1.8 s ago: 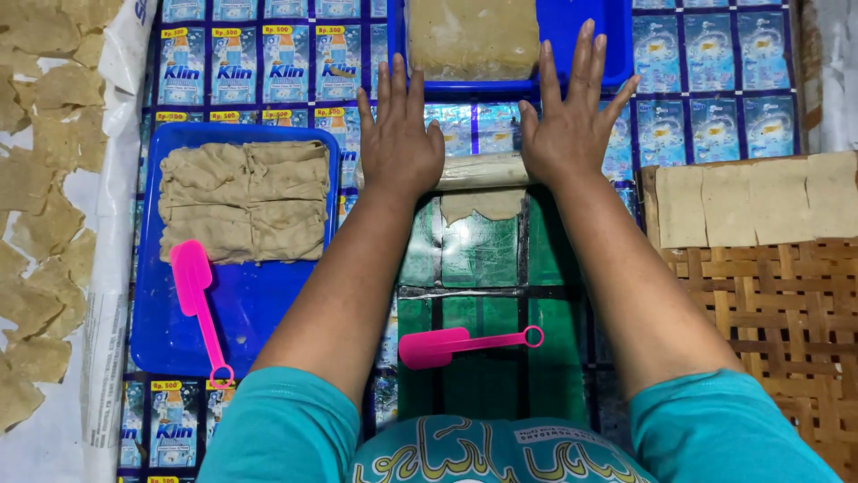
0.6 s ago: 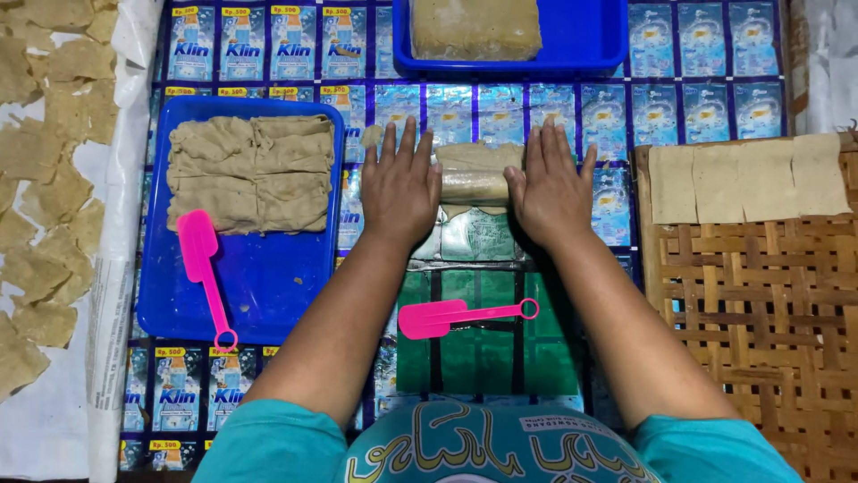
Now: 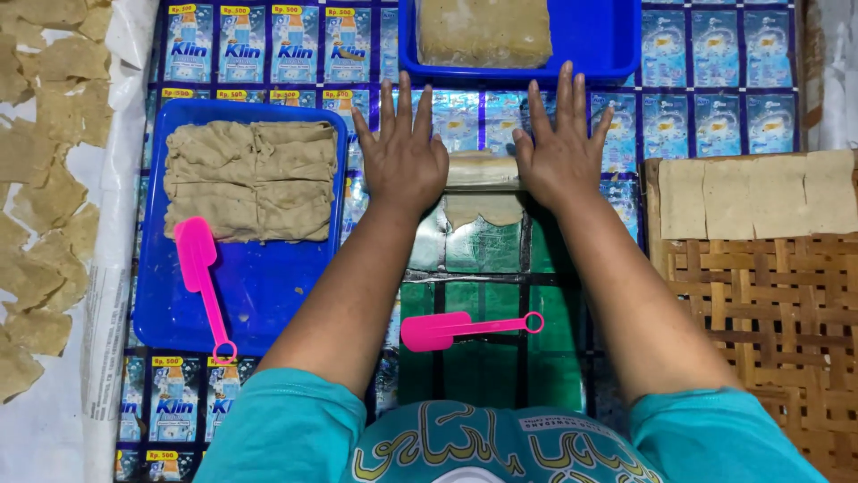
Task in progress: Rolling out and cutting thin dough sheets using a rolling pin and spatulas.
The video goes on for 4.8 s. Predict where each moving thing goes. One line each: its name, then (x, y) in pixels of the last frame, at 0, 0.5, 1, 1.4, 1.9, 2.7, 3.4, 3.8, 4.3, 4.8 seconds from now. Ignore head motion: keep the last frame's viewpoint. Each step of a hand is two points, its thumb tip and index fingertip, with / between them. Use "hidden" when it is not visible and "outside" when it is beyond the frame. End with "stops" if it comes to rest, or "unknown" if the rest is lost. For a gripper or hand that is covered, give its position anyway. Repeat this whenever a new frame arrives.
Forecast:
plastic-wrapped rolling pin: (475, 172) (474, 206) (465, 232) (465, 232) (465, 232) (465, 232) (465, 232) (468, 236) (471, 167) (475, 181)
left hand: (434, 141)/(422, 88) (441, 206)/(441, 167) (435, 168)/(442, 140) (450, 163)/(462, 143) (448, 171)/(461, 155) (438, 164)/(461, 167) (438, 166)/(454, 163) (432, 258)/(419, 216) (432, 137)/(416, 117) (430, 164)/(424, 132)
right hand: (518, 130)/(537, 83) (513, 210)/(530, 162) (532, 168)/(528, 151) (516, 174)/(520, 157) (516, 179)/(515, 163) (514, 177)/(513, 160) (506, 199)/(504, 190) (531, 263)/(529, 222) (531, 136)/(550, 103) (529, 165)/(546, 130)

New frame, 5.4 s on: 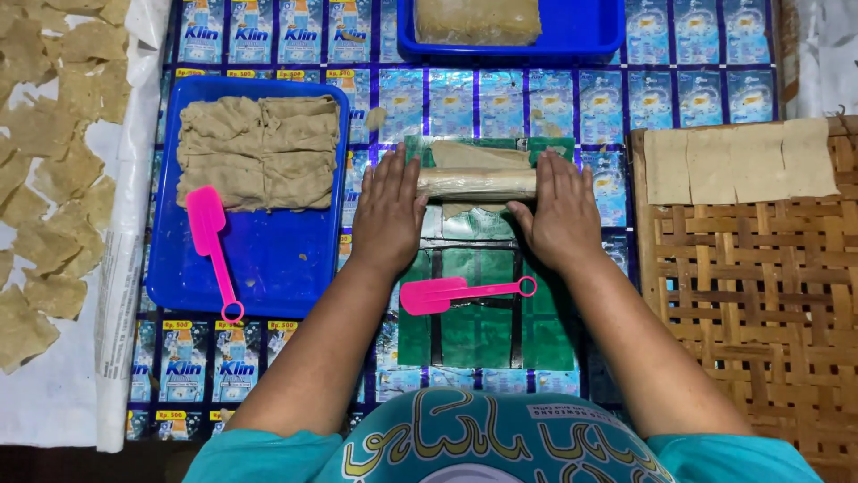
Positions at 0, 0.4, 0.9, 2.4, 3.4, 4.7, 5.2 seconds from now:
plastic-wrapped rolling pin: (471, 184) (472, 186) (470, 148) (473, 172) (475, 175) (391, 167) (391, 166)
pink plastic spatula: (461, 293) (461, 293) (461, 293) (461, 293) (461, 293) (524, 258) (518, 240)
left hand: (426, 196)/(418, 158) (433, 188)/(414, 151) (424, 111)/(407, 79) (433, 172)/(417, 134) (433, 203)/(421, 165) (404, 233)/(403, 206) (406, 232)/(405, 207)
right hand: (508, 205)/(543, 155) (510, 192)/(545, 151) (520, 99)/(533, 61) (506, 172)/(533, 126) (475, 254)/(484, 239) (528, 263)/(539, 258) (523, 243)/(536, 234)

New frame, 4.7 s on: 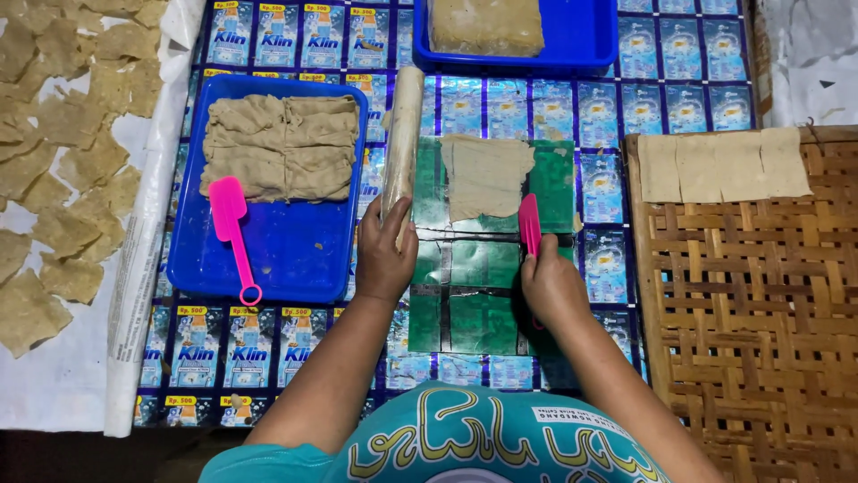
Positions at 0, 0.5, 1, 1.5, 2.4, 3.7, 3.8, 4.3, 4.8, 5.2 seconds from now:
pink plastic spatula: (532, 244) (527, 229) (528, 198) (525, 177) (458, 246) (552, 141) (571, 147) (574, 148) (564, 146) (539, 141)
right hand: (530, 259)/(540, 255) (526, 240)/(538, 232) (527, 211)/(538, 205) (522, 185)/(533, 183) (458, 256)/(468, 247) (553, 142)/(557, 131) (570, 154)/(580, 137) (581, 150)/(575, 153) (570, 150)/(565, 151) (540, 144)/(539, 147)

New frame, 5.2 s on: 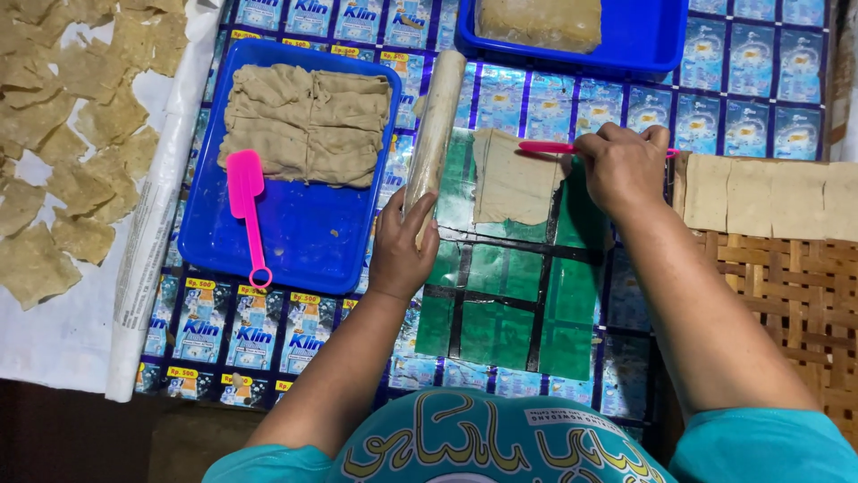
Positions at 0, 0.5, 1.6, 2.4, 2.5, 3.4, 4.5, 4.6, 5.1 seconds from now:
plastic-wrapped rolling pin: (432, 144) (431, 145) (433, 145) (431, 147) (430, 148) (438, 152) (439, 155) stops
pink plastic spatula: (583, 149) (542, 144) (603, 196) (545, 191) (538, 193) (611, 203) (578, 255) (564, 258) (542, 252)
small folded dough scrap: hidden hidden hidden hidden hidden (516, 214) (516, 214) (515, 217) (490, 222)
narrow dough trimming: hidden hidden hidden hidden hidden (568, 171) (558, 142) stops
right hand: (582, 150)/(580, 153) (544, 147)/(541, 146) (608, 203)/(602, 201) (545, 201)/(539, 191) (539, 204)/(530, 195) (592, 197)/(593, 190) (571, 251)/(573, 264) (552, 256)/(554, 268) (543, 275)/(525, 245)

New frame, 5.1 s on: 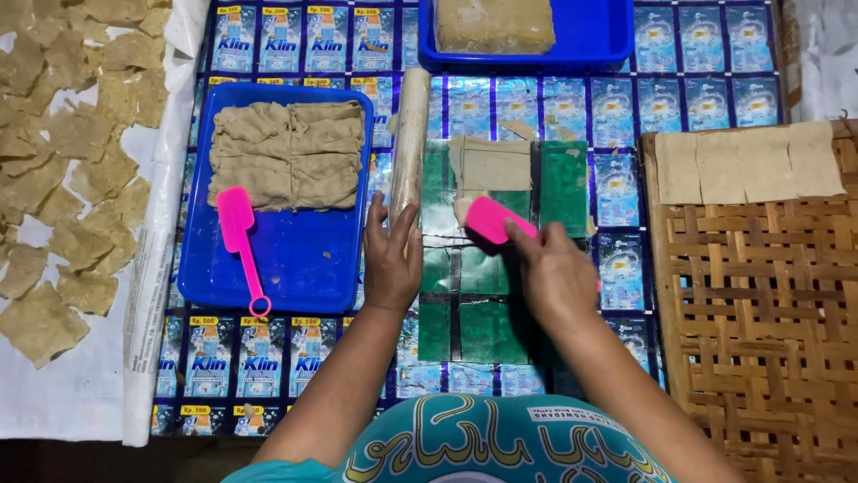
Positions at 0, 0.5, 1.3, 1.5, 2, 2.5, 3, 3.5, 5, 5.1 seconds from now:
plastic-wrapped rolling pin: (409, 158) (412, 155) (392, 160) stops
pink plastic spatula: (523, 235) (586, 220) (578, 208) (561, 217) (555, 214) (549, 211) stops
thin dough sheet: (496, 169) (496, 169) (473, 155) (449, 138) (536, 200) (739, 250) outside outside (852, 156) (852, 156)
left hand: (415, 230)/(419, 203) (409, 232)/(418, 206) (479, 158)/(473, 154) (453, 147)/(459, 150) (528, 187)/(528, 187) (579, 278)/(581, 257) (574, 290)/(583, 271) stops
right hand: (528, 256)/(507, 231) (584, 223)/(568, 229) (571, 213)/(553, 211) (544, 228)/(542, 209) (573, 215)/(571, 203) (781, 257)/(771, 240) outside outside outside outside

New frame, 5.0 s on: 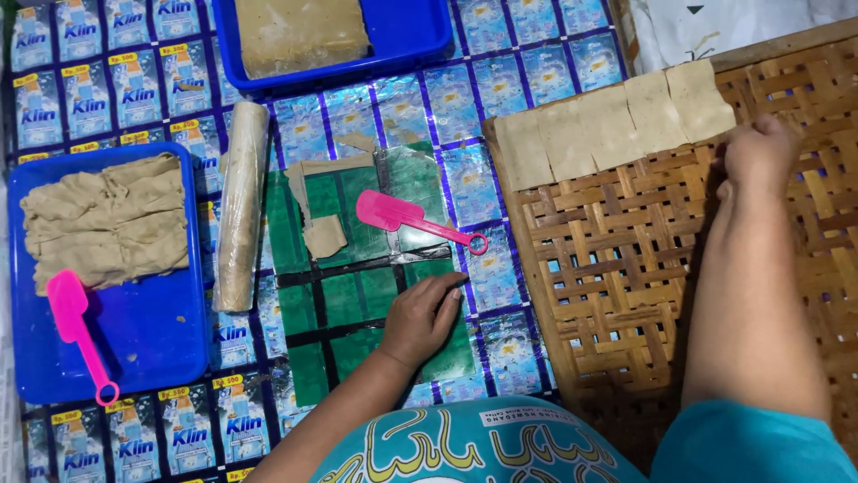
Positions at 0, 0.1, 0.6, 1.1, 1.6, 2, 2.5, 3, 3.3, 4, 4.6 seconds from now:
pink plastic spatula: (418, 223) (418, 223) (427, 215) (381, 244) (370, 255) (192, 343) (198, 293) (187, 282) (145, 289) (92, 294) (134, 288)
small folded dough scrap: (324, 236) (324, 236) (324, 236) (323, 235) (325, 214) (307, 247) stops
thick lump of dough: (152, 244) (152, 244) (152, 244) (152, 244) (152, 244) (152, 244) (157, 240) (131, 246) (84, 256) (33, 267) (75, 271)
left hand: (457, 295)/(463, 277) (457, 296)/(462, 278) (394, 277)/(402, 264) (308, 270)/(306, 251) (297, 274)/(297, 246) (173, 324)/(167, 301) (170, 254)/(154, 215) (116, 251)/(114, 216) (66, 254)/(80, 213) (5, 269)/(76, 221) (29, 272)/(62, 250)
right hand: (739, 140)/(736, 128) (732, 142)/(739, 117) (445, 228)/(428, 217) (401, 248)/(385, 241) (379, 253)/(381, 247) (217, 344)/(210, 318) (217, 299)/(211, 295) (203, 291)/(215, 254) (170, 306)/(171, 262) (149, 331)/(101, 280) (173, 317)/(159, 281)

